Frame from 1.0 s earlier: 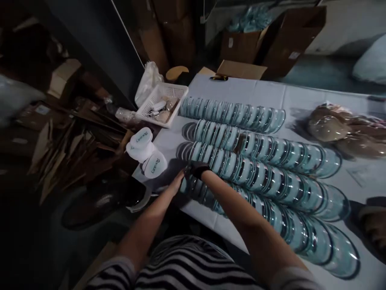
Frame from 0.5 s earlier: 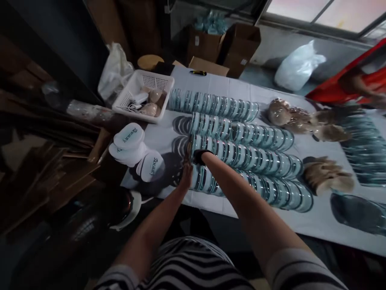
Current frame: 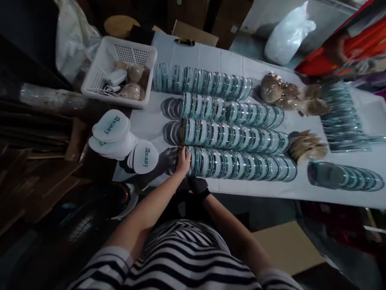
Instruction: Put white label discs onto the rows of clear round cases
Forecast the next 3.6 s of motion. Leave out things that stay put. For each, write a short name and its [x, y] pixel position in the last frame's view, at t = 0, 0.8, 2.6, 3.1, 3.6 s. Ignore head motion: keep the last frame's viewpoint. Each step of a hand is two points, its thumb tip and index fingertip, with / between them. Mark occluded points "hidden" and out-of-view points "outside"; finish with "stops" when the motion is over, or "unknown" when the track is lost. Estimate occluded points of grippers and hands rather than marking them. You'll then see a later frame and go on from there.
left hand: [189, 152]/[187, 146] [200, 163]/[199, 153] [208, 167]/[210, 155] [215, 170]/[217, 155] [222, 170]/[223, 158]
right hand: [188, 187]/[188, 183] [202, 177]/[201, 177] unknown

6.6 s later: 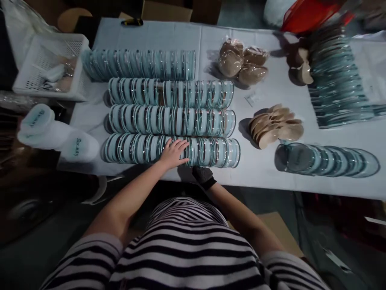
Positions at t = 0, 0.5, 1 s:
left hand: [187, 158]/[189, 143] [203, 158]/[203, 143] [202, 158]/[202, 144]
right hand: [193, 171]/[194, 170] [206, 142]/[206, 139] [203, 172]/[203, 172]

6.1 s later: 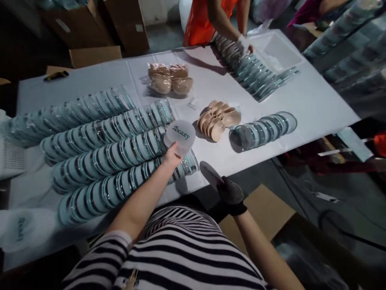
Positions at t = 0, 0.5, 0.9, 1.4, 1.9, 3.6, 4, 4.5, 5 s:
stack of white label discs: [180, 136] [183, 138] [184, 140] [181, 142] [175, 152] [167, 148] [164, 151] [163, 148] [161, 149]
white label disc: [211, 174] [193, 165] hidden hidden hidden hidden hidden hidden hidden
white label disc: hidden hidden hidden [187, 139] [183, 147] hidden hidden hidden hidden
white label disc: hidden hidden hidden hidden hidden [173, 146] [187, 156] hidden hidden
left hand: [176, 142]/[178, 138] [180, 143]/[182, 138] [181, 143]/[182, 139] [185, 148]/[183, 143] [182, 154]/[181, 150] [172, 155]/[172, 152] [166, 154]/[165, 150] [158, 150]/[161, 146] [158, 150]/[158, 145]
right hand: [218, 180]/[219, 176] [198, 167]/[200, 167] unknown

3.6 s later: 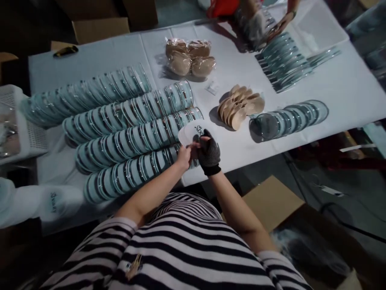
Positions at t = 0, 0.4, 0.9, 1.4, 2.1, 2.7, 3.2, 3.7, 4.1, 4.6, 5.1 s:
stack of white label discs: [191, 135] [185, 138] [183, 135] [182, 135] [171, 139] [170, 140] [169, 138] [159, 144] [156, 145] stops
white label disc: [197, 133] [211, 144] hidden hidden hidden hidden hidden hidden hidden hidden hidden
white label disc: hidden hidden hidden hidden hidden hidden hidden [169, 148] [171, 170] hidden hidden
left hand: [195, 142]/[195, 139] [188, 142]/[187, 137] [179, 137]/[180, 133] [180, 137]/[179, 132] [169, 141]/[169, 137] [166, 141]/[167, 137] [166, 141]/[166, 136] [160, 150]/[160, 145] [152, 147]/[152, 142] stops
right hand: [201, 141]/[205, 132] [216, 156]/[215, 152] [192, 166]/[196, 163] [194, 163]/[193, 166] [203, 173]/[203, 171] [184, 171]/[185, 171] [177, 169]/[180, 172] [178, 157]/[179, 151] [173, 182]/[178, 178] [171, 170]/[175, 169] [170, 174]/[168, 178]

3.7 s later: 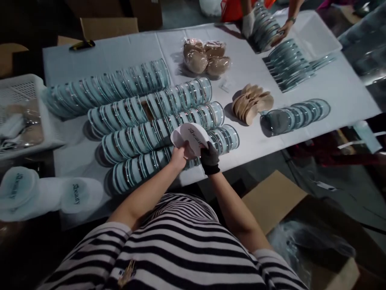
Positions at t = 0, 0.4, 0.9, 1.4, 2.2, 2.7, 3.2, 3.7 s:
stack of white label discs: [185, 136] [180, 137] [181, 139] [180, 140] [169, 149] [168, 144] stops
white label disc: [195, 139] [193, 163] hidden hidden hidden hidden hidden hidden
white label disc: hidden hidden hidden hidden [193, 148] [189, 172] hidden hidden
left hand: [186, 141]/[185, 137] [177, 139]/[175, 135] [177, 140]/[176, 136] [177, 140]/[174, 136] [171, 149]/[171, 146] [164, 145]/[165, 141] stops
right hand: [205, 148]/[204, 143] [197, 173]/[200, 170] [193, 163]/[195, 162] [192, 166]/[189, 171] [196, 161]/[198, 155] [193, 177]/[195, 175] [184, 171]/[187, 168] [182, 169]/[180, 170]

